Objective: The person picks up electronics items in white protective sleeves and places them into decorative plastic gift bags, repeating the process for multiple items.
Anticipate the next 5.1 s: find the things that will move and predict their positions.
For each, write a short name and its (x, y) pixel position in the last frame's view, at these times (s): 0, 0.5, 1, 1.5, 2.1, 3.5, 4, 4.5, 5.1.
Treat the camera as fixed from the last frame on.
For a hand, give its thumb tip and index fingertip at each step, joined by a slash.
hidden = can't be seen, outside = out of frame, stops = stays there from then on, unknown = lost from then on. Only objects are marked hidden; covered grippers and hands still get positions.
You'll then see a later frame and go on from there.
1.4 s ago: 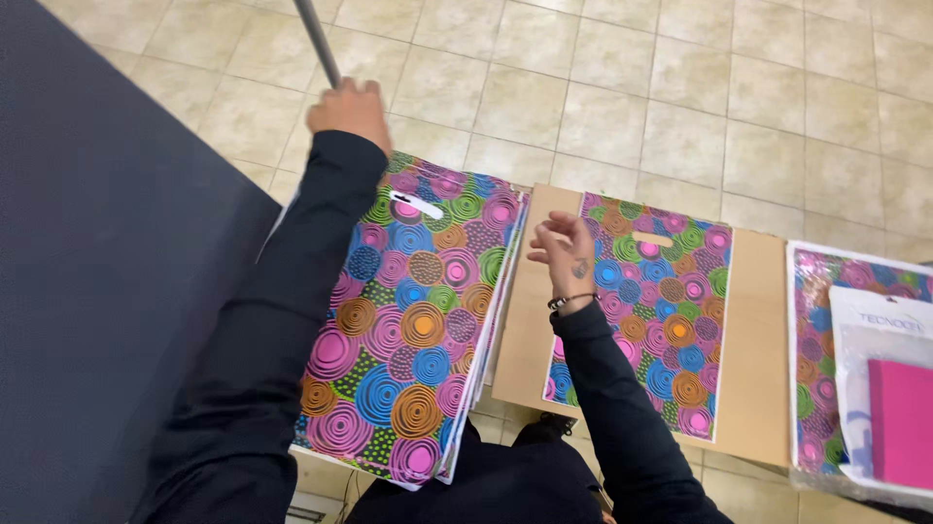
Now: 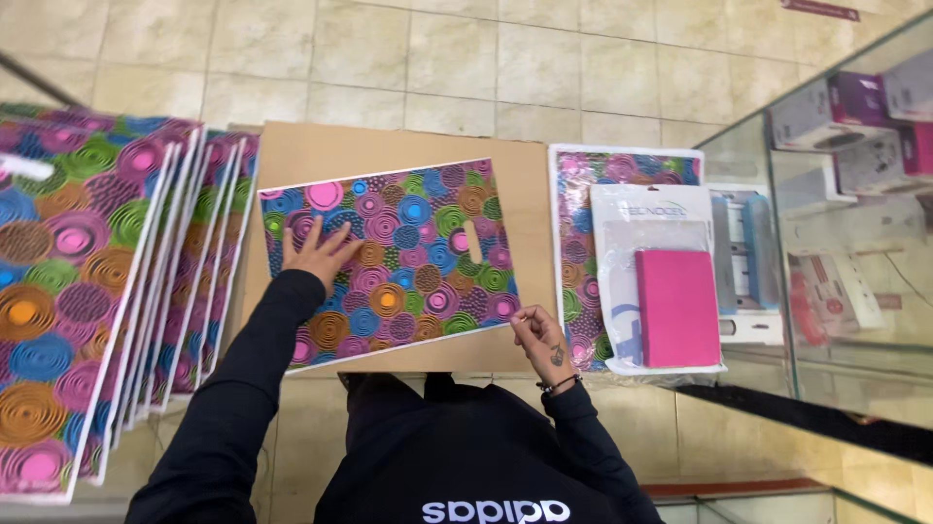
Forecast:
colorful circle-patterned gift bag: (391, 265) (403, 224) (403, 224) (403, 224) (378, 235) (362, 226) (355, 228) (344, 233) (349, 262)
pink tablet case in white sleeve: (656, 279) (656, 279) (650, 271) (722, 271) (566, 221) (649, 231) (588, 245) (558, 217) (546, 207)
left hand: (331, 277)/(357, 242) (489, 258)/(496, 253) (592, 302)/(573, 300) (625, 265)/(636, 263) (410, 287)/(382, 272) (423, 319)/(422, 312) (425, 314)/(425, 297) (447, 331)/(441, 281) (467, 337)/(462, 281)
right hand: (515, 320)/(515, 319) (576, 355)/(575, 354) (624, 402)/(622, 401) (682, 401)/(691, 393) (564, 288)/(560, 278) (661, 310)/(678, 299) (615, 295)/(624, 280) (540, 274)/(551, 264) (507, 276)/(532, 264)

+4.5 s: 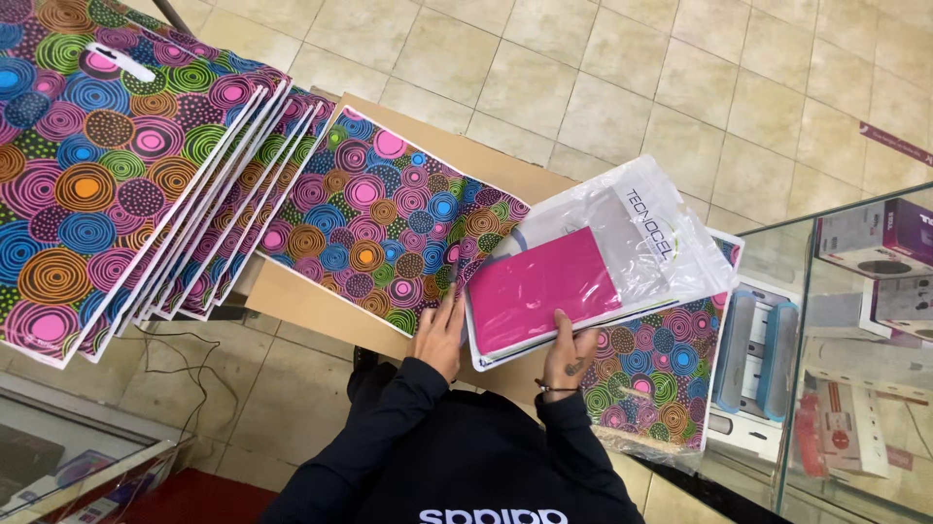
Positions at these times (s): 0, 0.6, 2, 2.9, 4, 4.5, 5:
colorful circle-patterned gift bag: (386, 221) (382, 251) (469, 210) (376, 309) (137, 219) outside outside
left hand: (451, 342)/(461, 294) (469, 353)/(480, 299) (393, 125)/(377, 105) (113, 414)/(152, 402) outside unknown
right hand: (556, 316)/(570, 309) (524, 308)/(551, 304) (603, 274)/(640, 241) (488, 224)/(507, 143) (314, 130)/(338, 131) (400, 232)/(392, 235) (501, 277)/(482, 306)

